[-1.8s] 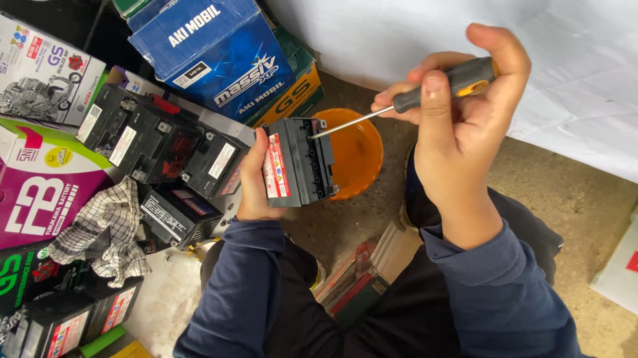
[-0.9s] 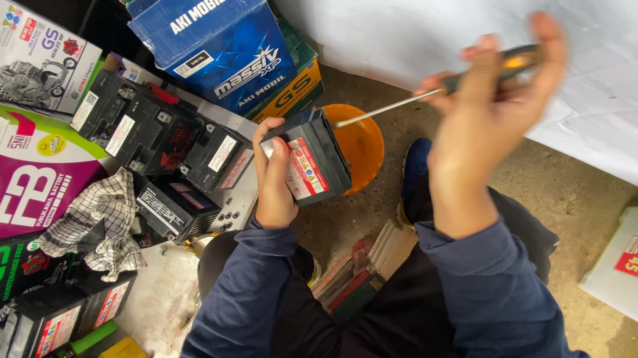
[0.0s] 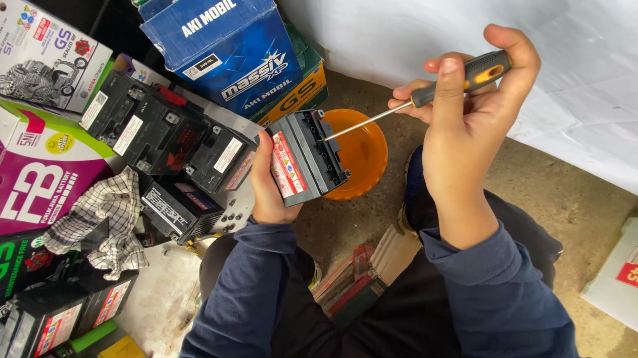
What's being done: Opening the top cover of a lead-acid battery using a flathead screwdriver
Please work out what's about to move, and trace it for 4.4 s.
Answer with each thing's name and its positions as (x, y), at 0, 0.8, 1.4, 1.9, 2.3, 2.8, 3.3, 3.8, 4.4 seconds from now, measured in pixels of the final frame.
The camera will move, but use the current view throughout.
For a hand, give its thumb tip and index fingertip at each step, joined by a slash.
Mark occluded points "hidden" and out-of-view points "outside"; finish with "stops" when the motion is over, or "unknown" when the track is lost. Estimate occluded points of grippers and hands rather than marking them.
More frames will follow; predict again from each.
small black battery with red warning label: (303, 157) (310, 155) (313, 156) (298, 155) (314, 142) (333, 137) (332, 141) stops
flathead screwdriver with black and orange handle: (418, 98) (423, 98) (429, 92) (505, 70) (477, 87) (481, 89) (470, 91) (472, 93) (481, 91)
left hand: (259, 137)/(292, 137) (292, 142)/(300, 129) (290, 135)/(310, 145) (284, 143)/(281, 124) (326, 145)/(293, 120) (349, 150)/(323, 123) stops
right hand: (446, 62)/(494, 35) (458, 62)/(494, 36) (468, 52)/(530, 13) (566, 42)/(598, 23) (533, 43)/(572, 13) (534, 43)/(581, 14) (522, 46)/(568, 18) (526, 47)/(573, 22) (538, 49)/(589, 25)

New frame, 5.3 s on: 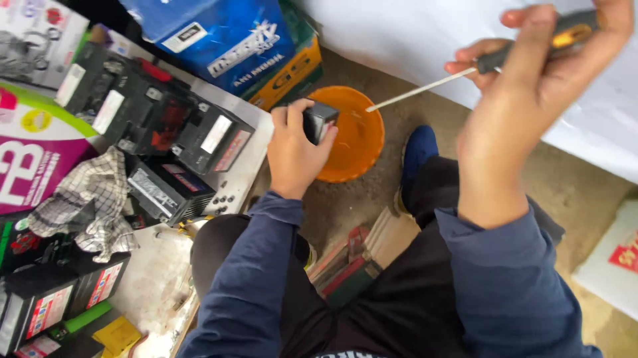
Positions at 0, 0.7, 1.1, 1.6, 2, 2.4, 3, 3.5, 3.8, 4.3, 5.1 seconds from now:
small black battery with red warning label: (319, 121) (324, 118) (317, 116) (323, 118) (328, 117) (322, 126) (333, 120) (329, 124) (330, 122) (309, 116) (307, 145)
flathead screwdriver with black and orange handle: (481, 66) (482, 61) (472, 70) (475, 69) (471, 70) (473, 74) (478, 69) (467, 74) (472, 72) (468, 73) (476, 64)
left hand: (331, 127)/(307, 101) (336, 129)/(307, 104) (336, 127)/(305, 102) (335, 129)/(307, 103) (345, 132)/(314, 106) (334, 136)/(311, 110) (345, 132)/(320, 106) (345, 137)/(318, 111) (341, 134)/(315, 109) (330, 126)/(294, 102) (289, 126)/(294, 103)
right hand: (543, 13)/outside (536, 13)/outside (527, 23)/outside (525, 23)/outside (525, 24)/outside (522, 29)/outside (531, 26)/outside (524, 27)/outside (531, 26)/outside (525, 28)/outside (577, 25)/outside

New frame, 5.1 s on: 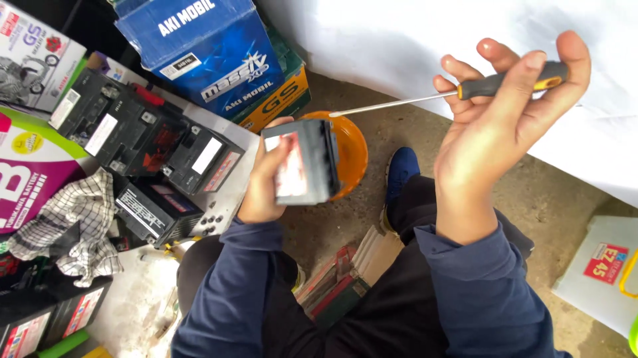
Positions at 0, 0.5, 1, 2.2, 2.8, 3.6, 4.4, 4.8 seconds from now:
small black battery with red warning label: (302, 162) (303, 175) (302, 170) (290, 175) (294, 174) (293, 166) (273, 173) (265, 172)
flathead screwdriver with black and orange handle: (453, 92) (429, 100) (427, 100) (405, 98) (406, 99) (422, 89) (443, 76) (412, 100)
left hand: (285, 143)/(291, 122) (275, 154)/(296, 128) (274, 150)/(295, 126) (266, 154)/(282, 130) (267, 152)/(286, 145) (270, 145)/(281, 120) (244, 160)/(253, 135) (221, 153)/(246, 149)
right hand: (533, 64)/(570, 37) (498, 69)/(535, 42) (484, 69)/(530, 42) (434, 65)/(474, 44) (432, 66)/(476, 39) (463, 51)/(516, 13) (513, 43)/(541, 26) (490, 51)/(526, 20)

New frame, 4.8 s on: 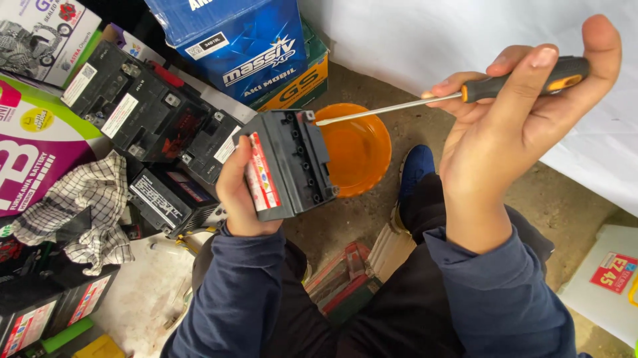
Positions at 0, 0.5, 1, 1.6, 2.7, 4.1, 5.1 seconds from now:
small black battery with red warning label: (285, 164) (299, 164) (300, 168) (303, 165) (311, 159) (350, 132) (336, 156)
flathead screwdriver with black and orange handle: (456, 95) (446, 99) (442, 100) (436, 99) hidden (537, 81) (367, 146)
left hand: (240, 143)/(266, 139) (256, 143)/(279, 142) (263, 144)/(282, 146) (286, 146)/(289, 120) (293, 142)/(306, 136) (363, 144)/(342, 120) (345, 178)/(296, 99)
right hand: (555, 46)/(601, 13) (526, 58)/(573, 25) (478, 61)/(535, 41) (475, 64)/(513, 42) unknown

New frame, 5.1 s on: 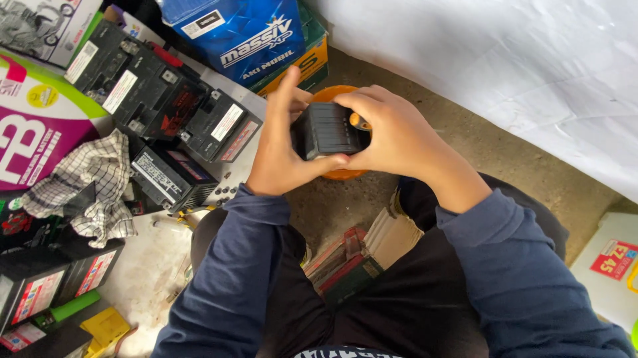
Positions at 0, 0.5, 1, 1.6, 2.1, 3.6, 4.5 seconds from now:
small black battery with red warning label: (329, 130) (333, 110) (339, 115) (336, 119) (336, 121) (342, 113) (330, 113)
flathead screwdriver with black and orange handle: (360, 121) (371, 109) (376, 112) (381, 117) (383, 123) (381, 107) (429, 63)
left hand: (338, 152)/(290, 72) (295, 100)/(313, 88) (305, 100)/(310, 92) (324, 102)/(314, 101) (326, 96)/(316, 96) (348, 136)/(318, 87) (340, 140)/(304, 99)
right hand: (342, 164)/(337, 105) (335, 143)/(352, 82) (338, 151)/(359, 89) (341, 150)/(360, 91) (342, 151)/(364, 90) (348, 148)/(362, 83) (379, 77)/(425, 3)

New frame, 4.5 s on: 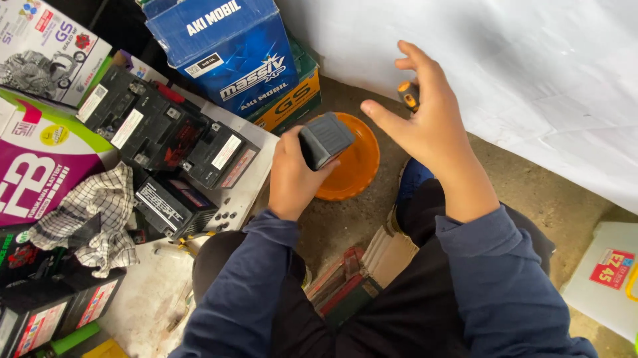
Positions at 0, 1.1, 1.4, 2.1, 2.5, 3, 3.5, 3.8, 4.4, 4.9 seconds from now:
small black battery with red warning label: (325, 140) (326, 147) (286, 134) (285, 137) (286, 136) (286, 137) (283, 141) (281, 139) (289, 145) (290, 140)
flathead screwdriver with black and orange handle: (410, 96) (430, 108) (440, 99) (422, 103) (422, 105) (419, 103) (399, 110) (402, 117) (402, 115) (410, 119)
left hand: (335, 164)/(301, 129) (338, 165)/(304, 134) (277, 139)/(280, 124) (262, 137)/(281, 128) (263, 137)/(282, 125) (263, 138)/(282, 125) (263, 140)/(280, 127) (264, 140)/(280, 126) (268, 141)/(288, 130) (270, 134)/(290, 125)
right hand: (366, 109)/(403, 46) (451, 60)/(447, 54) (516, 47)/(487, 51) (511, 52)/(476, 56) (508, 56)/(476, 57) (504, 54)/(476, 57) (453, 62)/(444, 64) (453, 73)/(447, 70) (447, 67)/(445, 68) (465, 72)/(458, 70)

